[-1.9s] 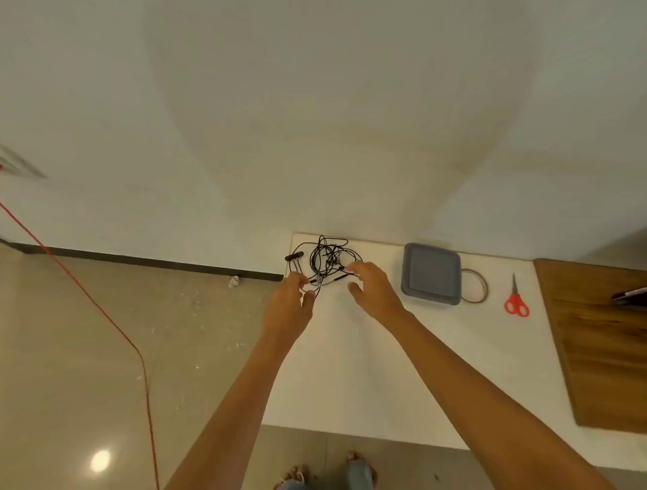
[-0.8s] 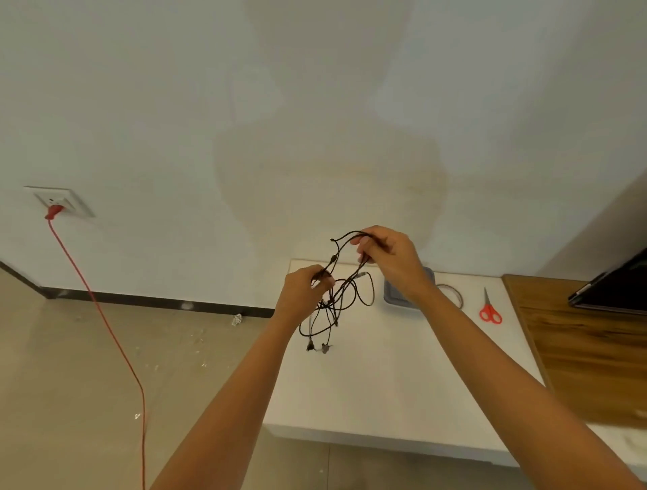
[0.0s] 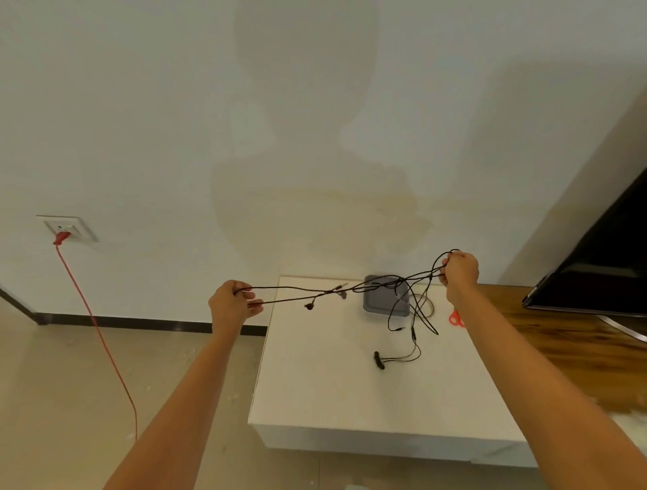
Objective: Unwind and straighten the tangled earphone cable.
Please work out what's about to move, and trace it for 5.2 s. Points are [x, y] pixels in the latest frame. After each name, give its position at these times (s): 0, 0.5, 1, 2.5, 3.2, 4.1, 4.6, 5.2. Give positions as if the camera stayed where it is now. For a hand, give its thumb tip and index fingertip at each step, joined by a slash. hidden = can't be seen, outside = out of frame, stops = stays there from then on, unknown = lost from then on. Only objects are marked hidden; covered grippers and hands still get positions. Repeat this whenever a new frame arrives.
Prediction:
black wired earphones: [402, 288] [375, 304] [362, 293] [354, 259] [343, 237] [321, 286] [331, 297] [321, 288]
black wired earphones: [342, 290] [366, 322] [362, 331] [314, 354] [341, 324] [347, 314] [347, 310] [357, 315]
left hand: [239, 294]/[251, 288] [354, 324]/[341, 294] [362, 264]/[368, 270] [379, 164]/[390, 170] [337, 137]/[348, 141] [336, 255]/[327, 260] [323, 287]/[329, 293] [313, 274]/[304, 292]
right hand: [455, 259]/[446, 255] [370, 270]/[369, 263] [362, 280]/[372, 266] [317, 357]/[320, 353] [365, 350]/[359, 320] [353, 318]/[355, 308] [346, 306]/[353, 305] [382, 315]/[380, 316]

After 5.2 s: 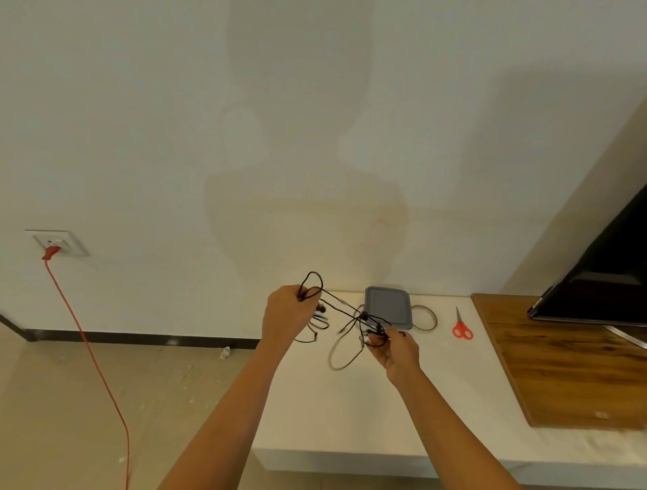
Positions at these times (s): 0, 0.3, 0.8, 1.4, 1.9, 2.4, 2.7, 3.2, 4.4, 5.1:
black wired earphones: [321, 303] [289, 297] [309, 295] [291, 222] [363, 311] [327, 257] [312, 210] [333, 283] [355, 330] [379, 332]
black wired earphones: [361, 334] [372, 373] [363, 397] [363, 397] [338, 381] [351, 382] [361, 407] [364, 392] stops
left hand: [313, 290]/[304, 309] [267, 255]/[277, 278] [304, 247]/[316, 272] [274, 171]/[288, 199] [380, 297]/[356, 312] [313, 227]/[312, 242] [296, 188]/[301, 199] [333, 252]/[337, 273] [318, 289]/[336, 284] [359, 332]/[348, 310]
right hand: [385, 330]/[383, 331] [408, 367]/[405, 367] [364, 366]/[385, 332] [379, 357]/[372, 366] [362, 273]/[352, 272] [360, 319]/[352, 333] [371, 375]/[364, 381] [329, 306]/[324, 285] [390, 290]/[369, 280] [415, 260]/[386, 243]

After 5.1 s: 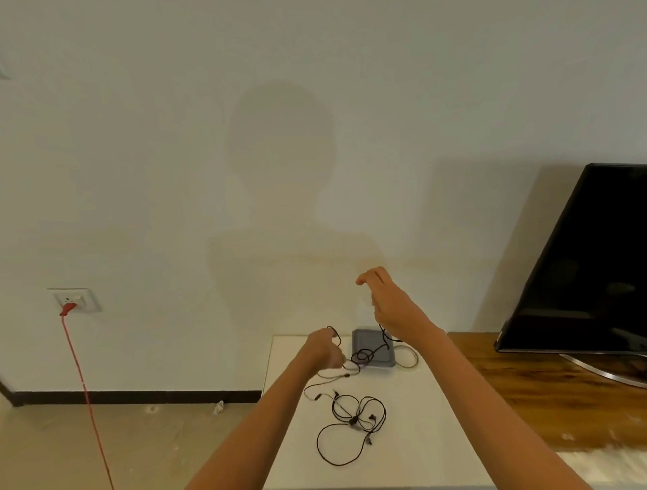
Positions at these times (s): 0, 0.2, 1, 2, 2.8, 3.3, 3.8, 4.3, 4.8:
black wired earphones: [359, 358] [357, 370] [393, 354] [350, 368] [347, 330] [343, 315] [352, 318] [330, 313] [304, 281]
left hand: [344, 361]/[334, 344] [345, 320]/[328, 312] [298, 309]/[298, 334] [320, 309]/[334, 318] [338, 309]/[350, 318] [297, 278]/[297, 301] [318, 286]/[332, 288] [330, 292]/[339, 293] [296, 254]/[304, 250]
right hand: [381, 297]/[359, 286] [374, 289]/[352, 279] [406, 299]/[398, 298] [345, 302]/[348, 309] [341, 308]/[344, 329] [369, 328]/[365, 338] [365, 327]/[360, 334] [342, 318]/[340, 324] [367, 332]/[360, 345]

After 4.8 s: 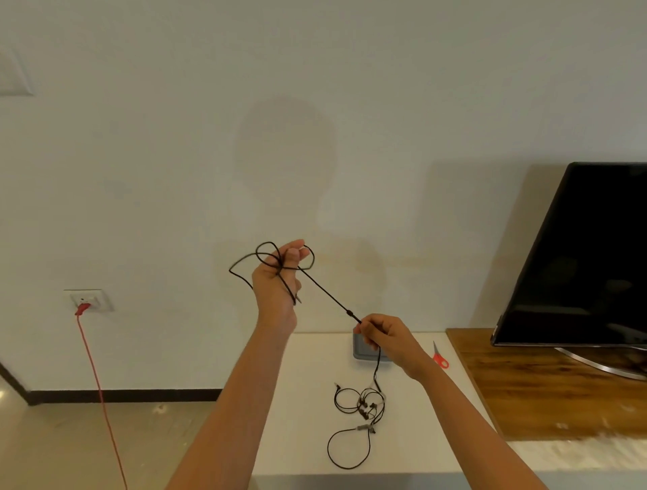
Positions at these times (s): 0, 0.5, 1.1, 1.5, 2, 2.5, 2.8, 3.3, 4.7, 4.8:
black wired earphones: [303, 274] [305, 304] [323, 329] [326, 335] [325, 347] [307, 388] [340, 338] [317, 339] [330, 337] [338, 335]
left hand: [295, 249]/[303, 245] [304, 280]/[314, 282] [307, 331]/[318, 330] [301, 318]/[318, 328] [251, 299]/[265, 310] [331, 324]/[340, 352] [301, 320]/[307, 339] [279, 278]/[296, 279] [333, 317]/[351, 336] [340, 317]/[356, 340]
right hand: [363, 322]/[356, 334] [390, 361]/[380, 355] [382, 343]/[383, 326] [383, 360]/[383, 346] [417, 369]/[419, 364] [333, 358]/[324, 325] [353, 327]/[342, 329] [329, 358]/[325, 368] [345, 297]/[342, 309] [350, 277]/[345, 285]

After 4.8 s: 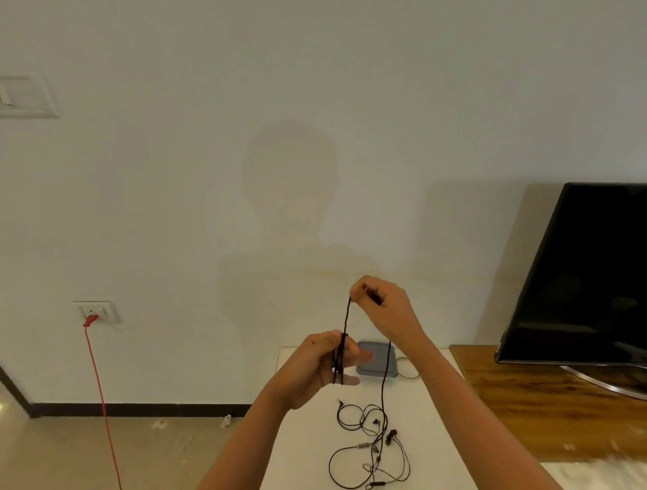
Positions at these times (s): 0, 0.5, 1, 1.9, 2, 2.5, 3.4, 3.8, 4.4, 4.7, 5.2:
black wired earphones: [342, 349] [311, 331] [334, 342] [321, 346] [334, 350] [323, 329] [309, 328] [322, 354] [325, 360] stops
left hand: [343, 331]/[359, 354] [304, 288]/[321, 301] [326, 342]/[333, 368] [326, 317]/[338, 341] [337, 331]/[349, 359] [323, 305]/[339, 321] [293, 293]/[305, 312] [328, 337]/[341, 359] [312, 319]/[322, 345] [307, 322]/[311, 345] [308, 327]/[304, 352]
right hand: [353, 292]/[349, 300] [332, 365]/[328, 391] [371, 275]/[367, 298] [336, 331]/[352, 376] [346, 290]/[357, 327] [333, 360]/[328, 401] [334, 361]/[331, 388] [334, 357]/[334, 376] [337, 350]/[327, 361] [337, 351]/[324, 366] [331, 351]/[322, 365]

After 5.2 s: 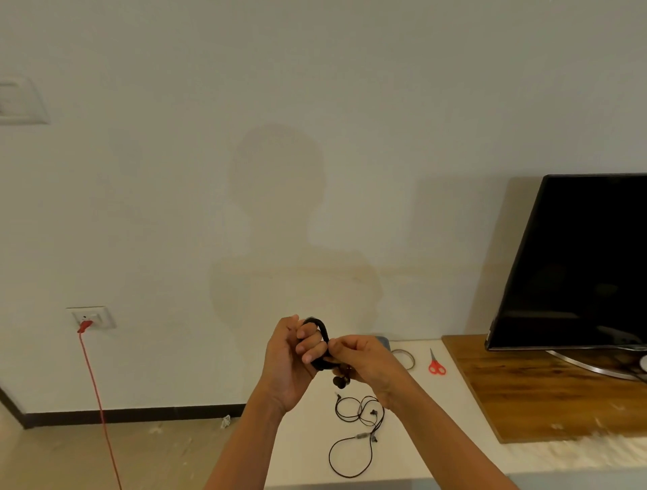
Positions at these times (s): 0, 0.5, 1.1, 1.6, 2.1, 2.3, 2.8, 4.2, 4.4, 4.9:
black wired earphones: [321, 350] [320, 346] [310, 349] [319, 358] [330, 354] [330, 364] [324, 371] [328, 380] [332, 381] [337, 379]
left hand: [305, 318]/[302, 341] [298, 318]/[309, 337] [292, 320]/[307, 331] [315, 334]/[326, 335] [326, 339]/[343, 337] [330, 351]/[348, 352] [319, 354]/[332, 357] [325, 355]/[335, 376] [329, 355]/[348, 361] [331, 361]/[348, 363]
right hand: [327, 340]/[320, 354] [336, 334]/[324, 347] [334, 370]/[319, 366] [323, 372]/[324, 359] [329, 362]/[329, 364] [331, 365]/[328, 368] [334, 363]/[331, 362] [319, 369]/[318, 362] [321, 365]/[313, 354] [342, 354]/[325, 356]

